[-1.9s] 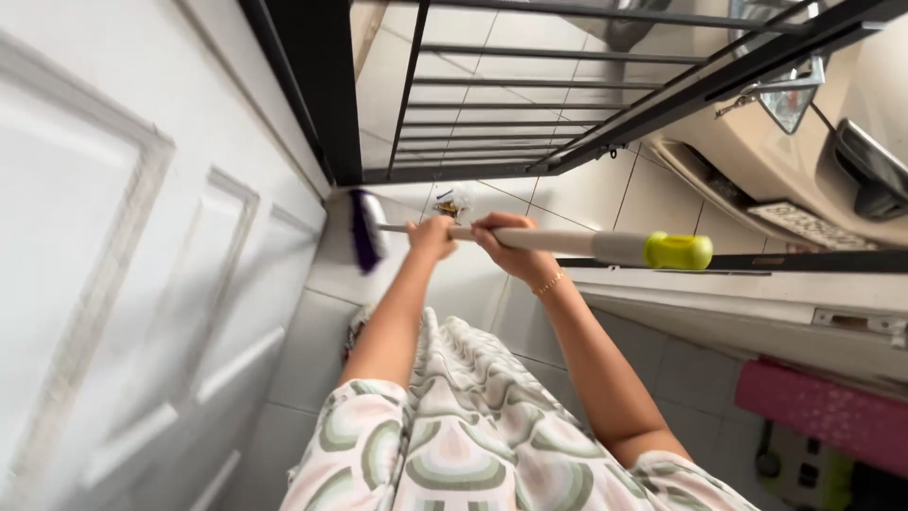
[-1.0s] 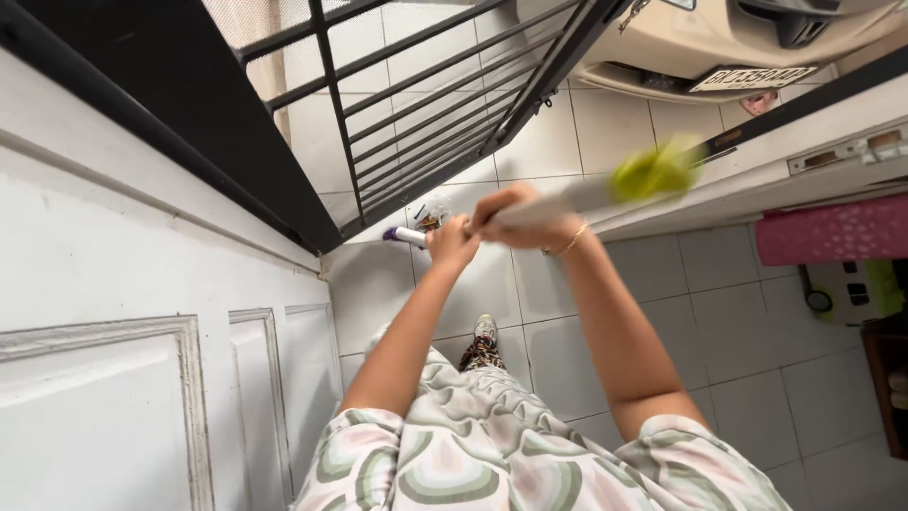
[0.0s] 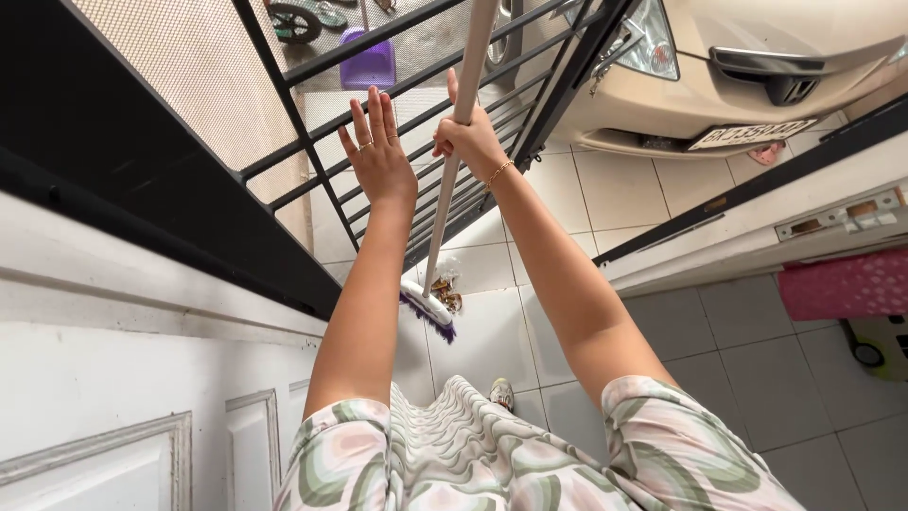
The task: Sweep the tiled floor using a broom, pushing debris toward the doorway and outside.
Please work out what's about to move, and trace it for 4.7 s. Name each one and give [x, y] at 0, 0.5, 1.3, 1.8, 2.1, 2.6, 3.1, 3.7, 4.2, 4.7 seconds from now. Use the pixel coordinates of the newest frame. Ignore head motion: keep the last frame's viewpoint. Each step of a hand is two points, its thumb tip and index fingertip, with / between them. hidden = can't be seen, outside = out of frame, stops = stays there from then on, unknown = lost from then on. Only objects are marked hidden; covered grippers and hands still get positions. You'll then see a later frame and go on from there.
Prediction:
broom with purple bristles and green-tipped handle: [450, 177] [429, 167] [432, 168] [420, 161] [412, 167] [434, 234] [471, 295] [566, 315] [590, 349] [703, 353]
black metal barred screen door: [380, 135] [348, 129] [293, 128] [256, 118] [312, 208] stops
left hand: [383, 155]/[380, 91] [372, 119]/[350, 56] [310, 77]/[254, 21] [299, 71]/[233, 20] [343, 154]/[318, 96] [453, 250]/[442, 265] [485, 295]/[472, 301] [568, 322]/[558, 312] [576, 355]/[573, 350] [671, 352]/[670, 349]
right hand: [442, 131]/[456, 68] [419, 118]/[423, 56] [416, 128]/[413, 72] [398, 125]/[392, 68] [391, 134]/[371, 88] [408, 188]/[416, 194] [469, 280]/[476, 285] [592, 281]/[597, 294] [626, 329]/[628, 340] [795, 339]/[789, 353]

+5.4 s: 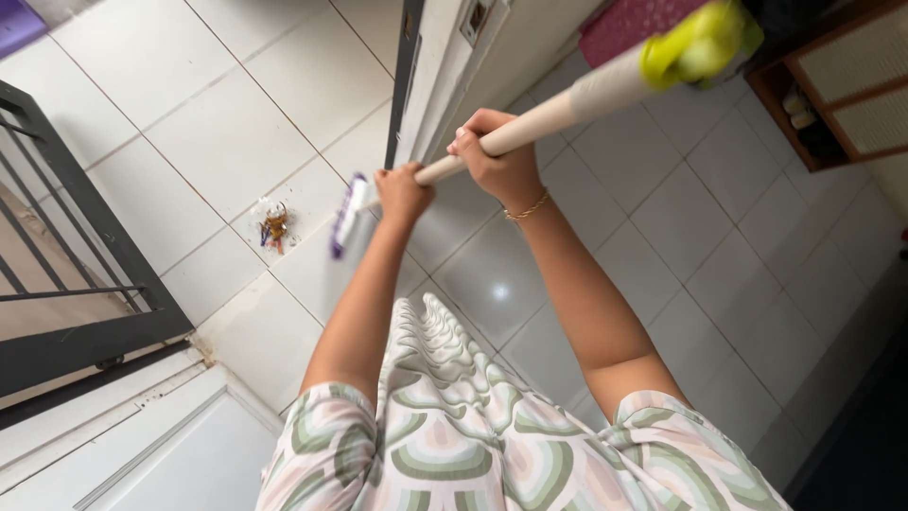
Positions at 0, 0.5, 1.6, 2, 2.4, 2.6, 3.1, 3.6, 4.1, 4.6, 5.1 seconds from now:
broom with purple bristles and green-tipped handle: [433, 172] [409, 182] [140, 149] [167, 248] [222, 226] [190, 233] [211, 289] [99, 347] [24, 323] [75, 272] [124, 225]
small pile of wrappers and debris: [275, 226] [275, 226] [275, 226] [275, 226] [275, 226] [240, 253] [233, 260] [233, 260] [218, 251] [202, 242] [185, 232]
left hand: [423, 177]/[424, 172] [407, 186]/[408, 186] [192, 161]/[186, 176] [210, 250]/[220, 262] [244, 219]/[257, 218] [210, 217]/[223, 220] [243, 277]/[245, 278] [151, 323]/[162, 328] [107, 284]/[116, 286] [137, 237]/[146, 249] [172, 219]/[180, 218]
right hand: [462, 131]/[465, 146] [424, 151]/[426, 161] [4, 18]/[35, 35] [38, 201]/[63, 197] [163, 229]/[173, 221] [152, 244]/[156, 221] [168, 302]/[172, 300] outside/[6, 367] outside outside [33, 264]/[57, 242]

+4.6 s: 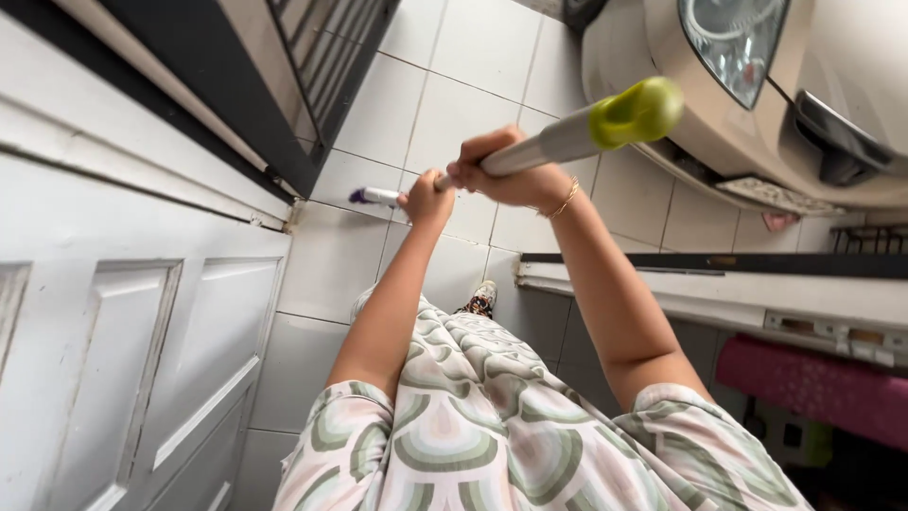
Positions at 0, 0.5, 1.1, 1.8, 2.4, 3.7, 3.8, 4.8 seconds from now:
broom with purple bristles and green-tipped handle: [444, 182] [478, 180] [497, 169] [530, 131] [547, 90] [436, 22] [421, 22] [470, 72]
small pile of wrappers and debris: [432, 195] [434, 181] [448, 127] [466, 111] [466, 111] hidden hidden [463, 57]
left hand: [451, 179]/[443, 187] [469, 186]/[468, 187] [486, 184]/[481, 183] [511, 149]/[506, 147] [528, 118]/[521, 115] [438, 57]/[437, 62] [427, 54]/[427, 59] [466, 101]/[464, 101]
right hand: [456, 169]/[467, 180] [471, 177]/[493, 182] [497, 168]/[515, 173] [548, 114]/[566, 117] [577, 58]/[594, 62] outside outside [459, 24]/[479, 37]

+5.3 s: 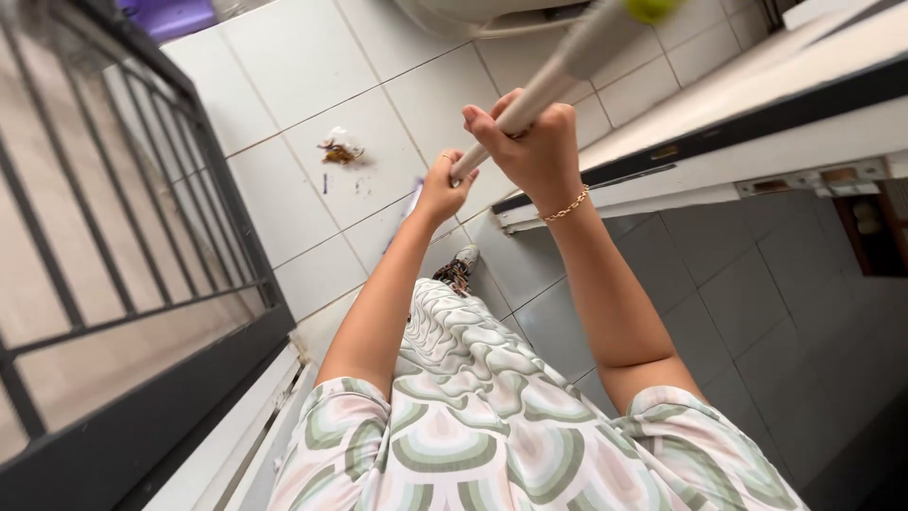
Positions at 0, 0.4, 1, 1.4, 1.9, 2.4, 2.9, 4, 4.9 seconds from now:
broom with purple bristles and green-tipped handle: [467, 165] [493, 140] [549, 106] [566, 77] [568, 56] outside outside outside outside
left hand: [477, 173]/[467, 159] [486, 160]/[481, 150] [535, 125]/[531, 126] [536, 102]/[536, 99] [541, 82]/[540, 77] [641, 32]/[640, 25] outside outside outside
right hand: [471, 109]/[487, 126] [522, 102]/[529, 111] [584, 56]/[589, 65] [622, 20]/[626, 29] outside/[632, 8] outside outside outside outside

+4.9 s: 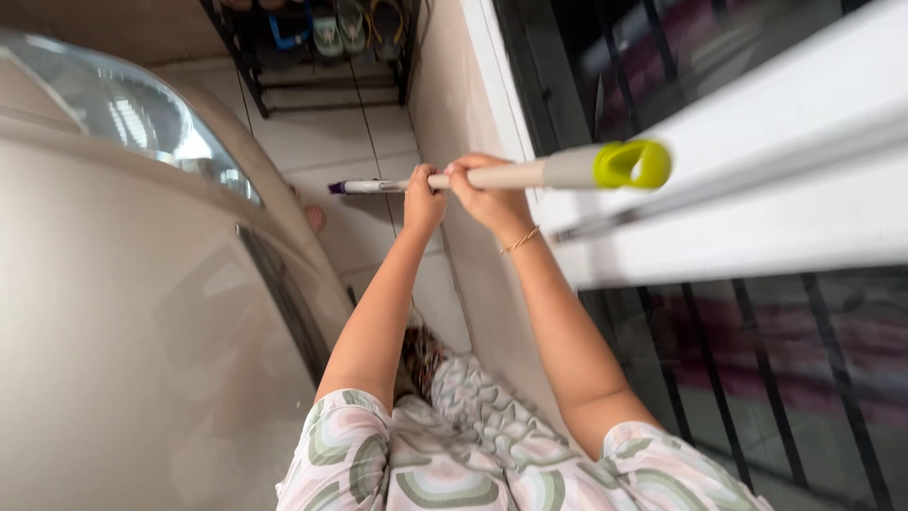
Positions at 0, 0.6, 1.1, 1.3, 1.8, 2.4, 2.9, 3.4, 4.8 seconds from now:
broom with purple bristles and green-tipped handle: [438, 182] [409, 113] [361, 93] [371, 99] [334, 112] [356, 109] [427, 124] [472, 207] [452, 318]
left hand: [439, 180]/[435, 169] [419, 122]/[411, 117] [377, 108]/[367, 97] [386, 113]/[373, 103] [344, 121]/[338, 118] [370, 127]/[361, 119] [433, 138]/[427, 126] [471, 214]/[466, 207] [446, 306]/[441, 295]
right hand: [451, 168]/[452, 170] [415, 98]/[412, 97] [370, 79]/[365, 80] [375, 76]/[373, 77] [330, 94]/[329, 92] [356, 90]/[356, 92] [438, 101]/[435, 104] [491, 186]/[486, 192] [473, 329]/[468, 331]

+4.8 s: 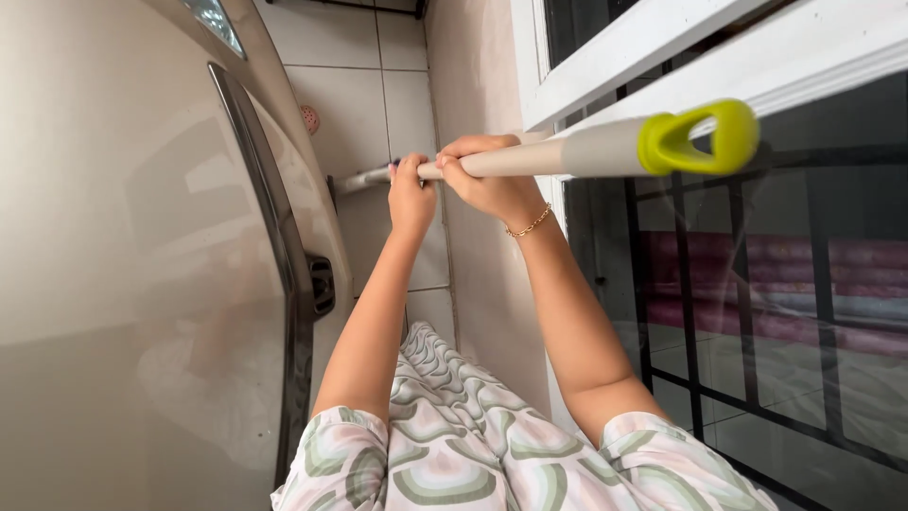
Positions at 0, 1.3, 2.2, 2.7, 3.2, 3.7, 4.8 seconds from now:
broom with purple bristles and green-tipped handle: [430, 170] [523, 287] [439, 366] [455, 437] [489, 457] [462, 502] outside
left hand: [427, 176]/[424, 162] [517, 279]/[512, 271] [443, 335]/[438, 325] [458, 404]/[452, 393] [492, 426]/[487, 419] [457, 452]/[453, 445] outside
right hand: [447, 156]/[442, 161] [560, 282]/[552, 285] [452, 414]/[450, 410] [476, 474]/[470, 469] [510, 487]/[508, 483] outside outside

